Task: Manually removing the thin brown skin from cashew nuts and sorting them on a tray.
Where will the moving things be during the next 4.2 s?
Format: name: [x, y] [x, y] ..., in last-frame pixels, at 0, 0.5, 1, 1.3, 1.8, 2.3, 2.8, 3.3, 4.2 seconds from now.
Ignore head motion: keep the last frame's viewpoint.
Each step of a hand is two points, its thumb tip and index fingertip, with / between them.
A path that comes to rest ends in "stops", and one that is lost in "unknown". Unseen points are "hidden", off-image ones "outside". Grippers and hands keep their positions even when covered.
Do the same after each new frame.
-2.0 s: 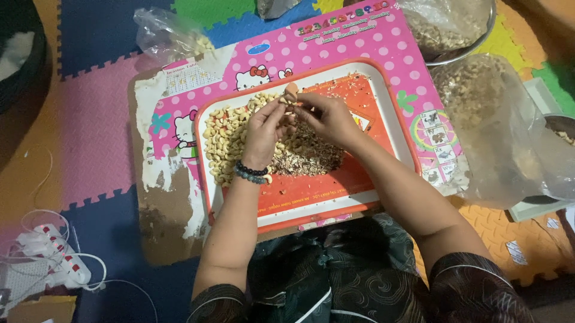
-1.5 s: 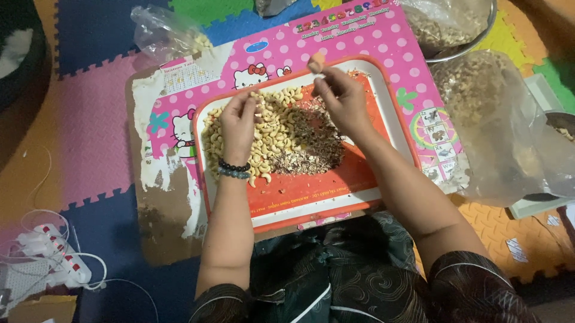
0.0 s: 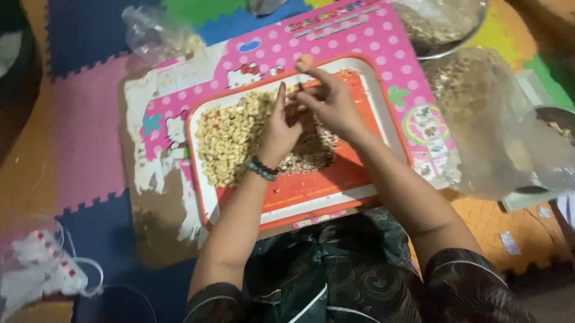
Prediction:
small dark peeling knife: [302, 93] [303, 117] [305, 116] [301, 116] [290, 109] [281, 120] [301, 122] [354, 81] [307, 114]
left hand: [310, 114]/[286, 85] [308, 119]/[303, 92] [301, 127]/[303, 103] [299, 125]/[302, 104] [288, 118]/[284, 95] [281, 116]/[266, 92] [297, 119]/[295, 105] [286, 111]/[286, 97] [256, 101]/[258, 92]
right hand: [297, 99]/[301, 66] [494, 202]/[486, 192] [461, 125]/[467, 115] [458, 123]/[468, 115] [506, 175]/[503, 185] [317, 88]/[327, 90] [293, 93]/[283, 80] [346, 97]/[344, 71] [292, 91]/[280, 86]

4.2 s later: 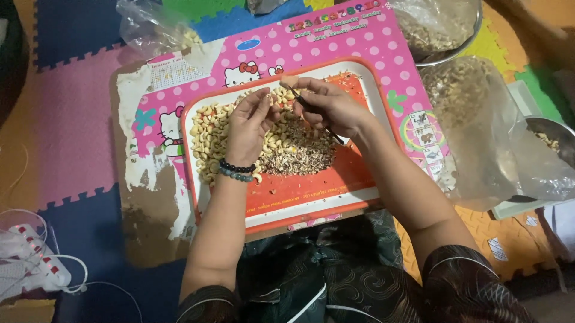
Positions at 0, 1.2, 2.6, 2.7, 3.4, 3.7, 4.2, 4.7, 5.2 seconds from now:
cashew nut: [270, 97] [280, 101] [281, 102] [281, 103] [281, 101] [279, 101] [282, 102] [278, 99] [275, 98]
left hand: [265, 99]/[267, 90] [278, 107]/[273, 93] [284, 108]/[278, 98] [284, 108]/[278, 99] [280, 105]/[276, 95] [281, 104]/[275, 93] [282, 105]/[276, 93] [270, 101]/[268, 95] [271, 100]/[273, 91]
right hand: [303, 90]/[291, 85] [288, 110]/[281, 94] [288, 110]/[283, 95] [288, 111]/[282, 96] [290, 104]/[284, 92] [294, 104]/[284, 93] [291, 104]/[288, 95] [292, 104]/[284, 95] [289, 110]/[281, 97]

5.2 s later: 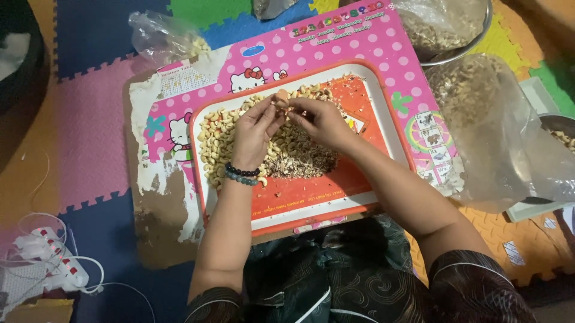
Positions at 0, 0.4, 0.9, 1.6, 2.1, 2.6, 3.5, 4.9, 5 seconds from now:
left hand: [274, 104]/[275, 95] [277, 110]/[273, 93] [275, 109]/[273, 95] [275, 110]/[275, 98] [279, 112]/[277, 101] [276, 108]/[274, 97] [277, 110]/[276, 99] [282, 113]/[276, 97] [282, 113]/[276, 98]
right hand: [292, 114]/[284, 101] [290, 114]/[284, 104] [293, 117]/[285, 108] [296, 121]/[287, 114] [297, 120]/[285, 113] [293, 111]/[289, 104] [294, 120]/[285, 110] stops

